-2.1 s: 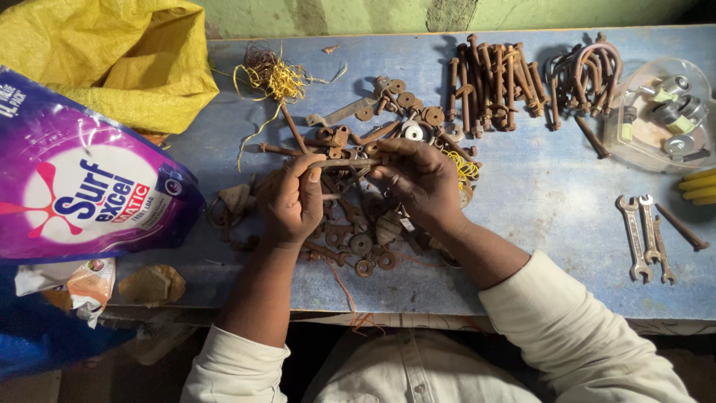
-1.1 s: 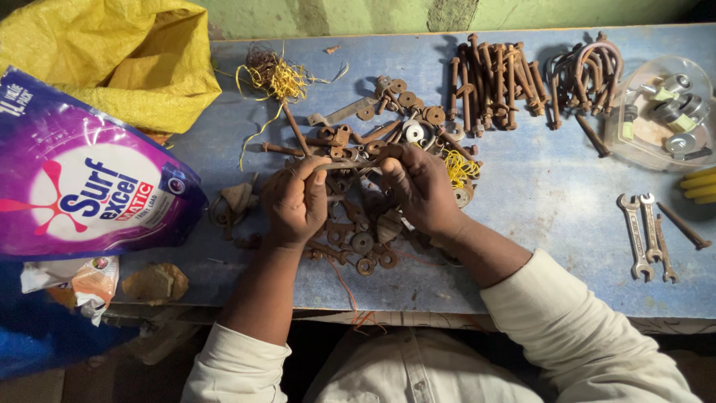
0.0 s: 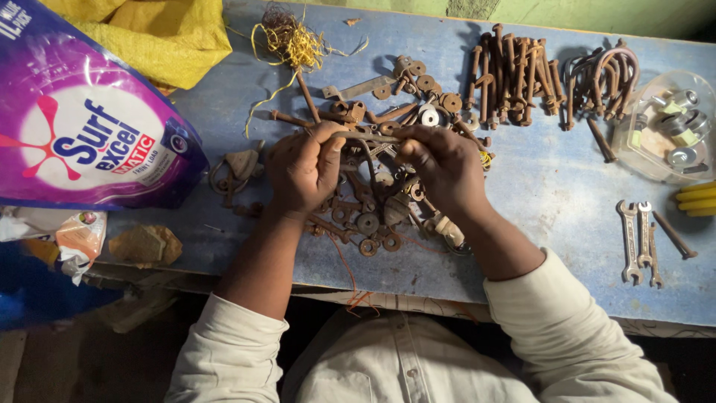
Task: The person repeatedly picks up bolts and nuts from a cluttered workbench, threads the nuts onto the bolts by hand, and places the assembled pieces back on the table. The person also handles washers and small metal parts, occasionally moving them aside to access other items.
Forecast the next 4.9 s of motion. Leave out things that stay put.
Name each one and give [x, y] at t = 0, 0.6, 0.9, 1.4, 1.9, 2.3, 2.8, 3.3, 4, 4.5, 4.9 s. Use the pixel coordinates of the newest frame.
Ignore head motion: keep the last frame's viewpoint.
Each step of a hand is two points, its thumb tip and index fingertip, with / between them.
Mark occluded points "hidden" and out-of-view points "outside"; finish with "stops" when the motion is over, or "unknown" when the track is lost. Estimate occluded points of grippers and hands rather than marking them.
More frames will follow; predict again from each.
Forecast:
rusty U-bolt: [349, 135] [317, 108] [323, 108] [337, 114] [327, 114] [285, 90] [247, 43] [250, 51] [270, 61] [271, 63] [297, 81]
small yellow wire tangle: [484, 159] [484, 159] [484, 159] [484, 159] [460, 151] [458, 145] [458, 145] [458, 145] [458, 145] [458, 145] [450, 160]
twine-wrapped ball: [396, 209] [396, 209] [396, 209] [396, 209] [410, 199] [421, 190] [436, 179] hidden hidden hidden hidden
metal ring with beige rag: [450, 232] [450, 232] [450, 232] [474, 227] [478, 224] [481, 223] stops
left hand: [343, 134]/[339, 127] [300, 113]/[302, 107] [306, 111]/[305, 105] [319, 119]/[318, 113] [311, 119]/[310, 110] [258, 105]/[272, 99] [219, 62]/[226, 53] [223, 67]/[234, 60] [247, 70]/[249, 63] [248, 72]/[249, 64] [277, 86]/[274, 76]
right hand: [405, 148]/[401, 138] [415, 152]/[414, 123] [476, 172]/[470, 170] [469, 215]/[461, 200] [451, 202]/[420, 192] [404, 210]/[394, 200] [339, 225]/[325, 178] [354, 194]/[351, 134] [356, 131]/[337, 124] [388, 135]/[370, 128] [448, 103]/[445, 91]

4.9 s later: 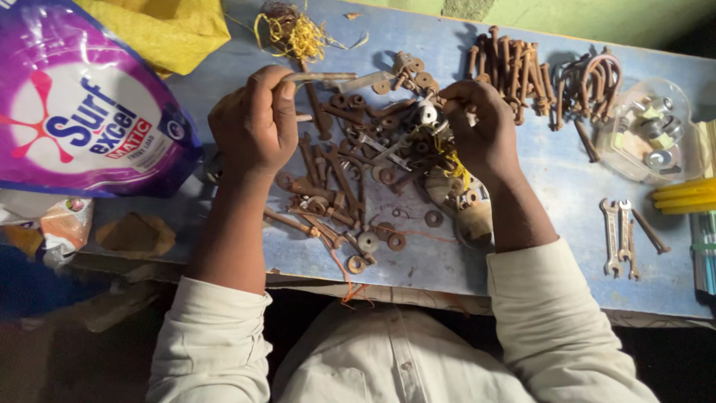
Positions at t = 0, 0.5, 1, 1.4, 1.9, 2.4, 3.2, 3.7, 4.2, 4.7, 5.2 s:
rusty U-bolt: [307, 77] [366, 74] [368, 79] [391, 93] [404, 111] [362, 61] [371, 75] [375, 79] [378, 83] [392, 96] [392, 96]
small metal nut: hidden hidden hidden [443, 110] [428, 123] hidden hidden hidden hidden hidden hidden
small yellow wire tangle: [453, 162] [461, 147] [468, 134] hidden hidden hidden [458, 160] [458, 152] [468, 130] stops
left hand: [287, 81]/[284, 71] [348, 72]/[350, 67] [348, 77]/[349, 73] [375, 91]/[376, 85] [401, 113]/[399, 103] [342, 63]/[342, 59] [353, 76]/[352, 72] [355, 78]/[354, 75] [358, 82]/[358, 80] [374, 94]/[375, 89] [375, 93]/[377, 90]
right hand: [448, 108]/[446, 96] [429, 158]/[423, 147] [440, 134]/[446, 130] [444, 122]/[442, 103] [429, 136]/[427, 117] [422, 155]/[431, 128] [468, 140]/[460, 132] [469, 154]/[454, 134] [490, 175]/[477, 169] [458, 120]/[462, 104] [440, 127]/[445, 111]

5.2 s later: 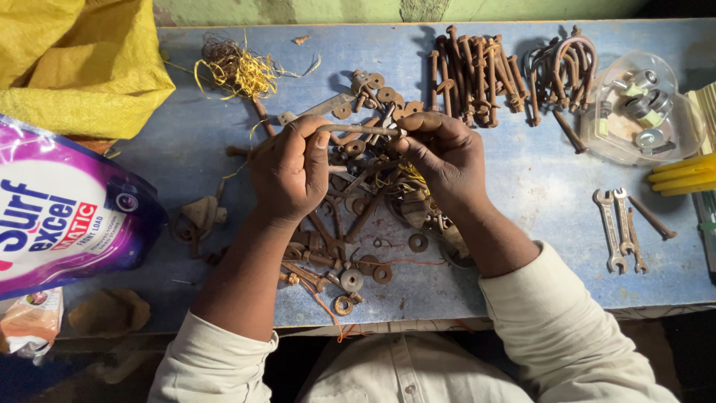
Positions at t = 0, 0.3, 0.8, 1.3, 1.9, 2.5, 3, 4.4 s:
rusty U-bolt: [341, 128] [341, 128] [345, 133] [348, 135] [328, 118] [338, 124] stops
small silver nut: [402, 133] [398, 132] [401, 133] [403, 138] [418, 121] [402, 127] [400, 132] [399, 135]
left hand: [321, 129]/[324, 124] [323, 131]/[324, 123] [328, 136]/[328, 128] [332, 139]/[330, 129] [307, 121]/[309, 112] [317, 126]/[320, 119] stops
right hand: [402, 146]/[405, 128] [402, 144]/[407, 129] [408, 140]/[402, 131] [418, 138]/[404, 142] [420, 132]/[424, 111] [409, 135]/[401, 116] [399, 144]/[401, 124] [397, 143]/[405, 127]

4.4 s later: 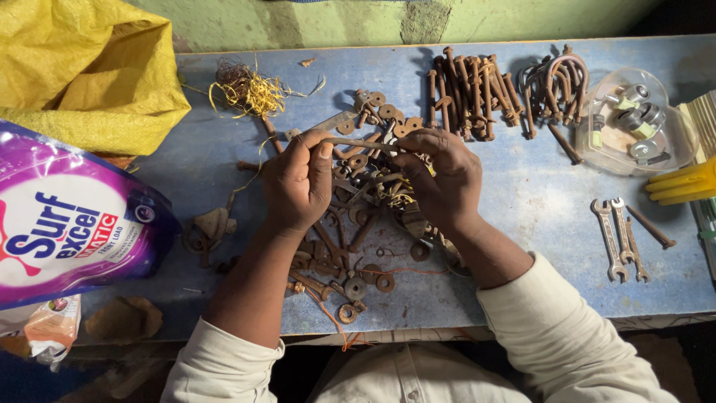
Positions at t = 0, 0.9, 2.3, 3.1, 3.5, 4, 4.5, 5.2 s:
rusty U-bolt: [343, 141] [346, 144] [348, 142] [357, 151] [323, 126] [313, 120] [328, 125] [331, 128]
small silver nut: [401, 150] [401, 153] [402, 149] [403, 152] [427, 137] hidden hidden hidden
small yellow wire tangle: [399, 190] [399, 190] [399, 190] [399, 190] [399, 190] [399, 190] [377, 200] [373, 210]
twine-wrapped ball: [415, 220] [415, 220] [415, 220] [415, 220] [415, 220] [415, 220] [405, 230] [391, 243]
left hand: [324, 142]/[327, 133] [327, 145]/[330, 138] [328, 143]/[330, 135] [341, 156]/[339, 146] [306, 135]/[315, 132] [295, 127]/[297, 123] [308, 128]/[309, 124] [314, 132]/[315, 127]
right hand: [399, 158]/[406, 143] [396, 162]/[407, 144] [400, 154]/[400, 138] [411, 154]/[404, 160] [425, 142]/[427, 133] [429, 141]/[433, 122] [391, 252]/[378, 228] [405, 222]/[395, 208]

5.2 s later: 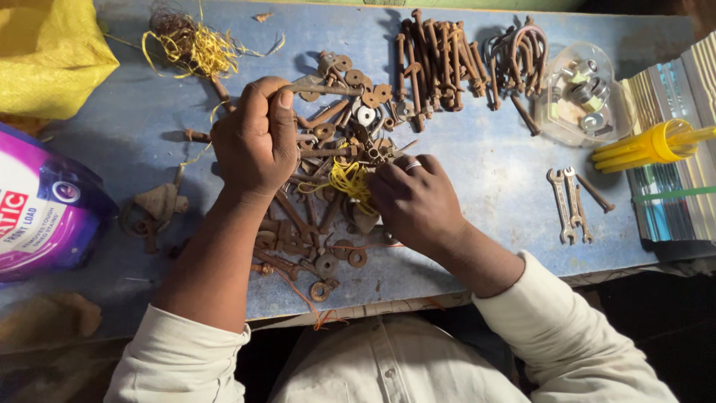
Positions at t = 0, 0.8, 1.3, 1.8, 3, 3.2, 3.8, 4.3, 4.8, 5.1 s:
rusty U-bolt: [304, 88] [290, 79] [317, 96] [340, 115] [342, 117] [345, 124] [342, 117] [335, 107] [334, 111] [340, 120]
small dark nut: hidden hidden hidden [396, 130] [391, 129] [396, 136] [391, 129] [422, 129] hidden hidden
rusty hex nut: hidden hidden hidden hidden hidden hidden hidden hidden [413, 127] [396, 131]
small yellow wire tangle: [351, 181] [324, 184] stops
left hand: [285, 92]/[285, 87] [266, 86]/[266, 81] [296, 97]/[298, 91] [322, 115]/[322, 109] [326, 117]/[328, 113] [331, 123]/[332, 117] [326, 117]/[327, 110] [316, 109]/[316, 101] [314, 113]/[316, 104] [322, 120]/[322, 113]
right hand: [381, 195]/[371, 181] [392, 174]/[383, 159] [429, 170]/[429, 166] [399, 143]/[399, 127] [399, 141]/[401, 126] [408, 139]/[392, 134] [396, 139]/[392, 124] [428, 142]/[422, 132] [413, 134]/[416, 118] [399, 141]/[396, 123]

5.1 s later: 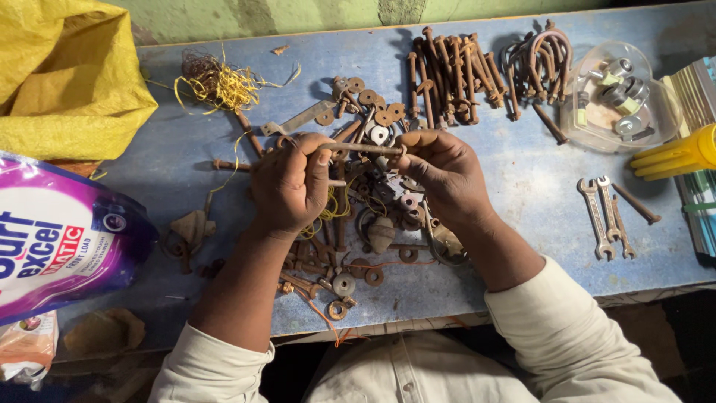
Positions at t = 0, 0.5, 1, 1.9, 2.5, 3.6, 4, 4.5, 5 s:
rusty U-bolt: [342, 147] [345, 148] [344, 145] [343, 144] [354, 155] [351, 149] [353, 152] [355, 155] [345, 145]
left hand: [325, 149]/[325, 142] [329, 150]/[328, 141] [324, 147]/[326, 139] [326, 145]/[330, 138] [336, 157]/[339, 148] [333, 150]/[335, 142] [337, 152]/[338, 144] [341, 156]/[342, 144] [328, 146]/[332, 140]
right hand: [405, 161]/[402, 142] [403, 159]/[407, 143] [397, 162]/[405, 147] [400, 161]/[412, 144] [414, 161]/[410, 157] [403, 173]/[420, 143] [416, 142]/[402, 172] [416, 143]/[413, 183] [390, 161]/[389, 163]

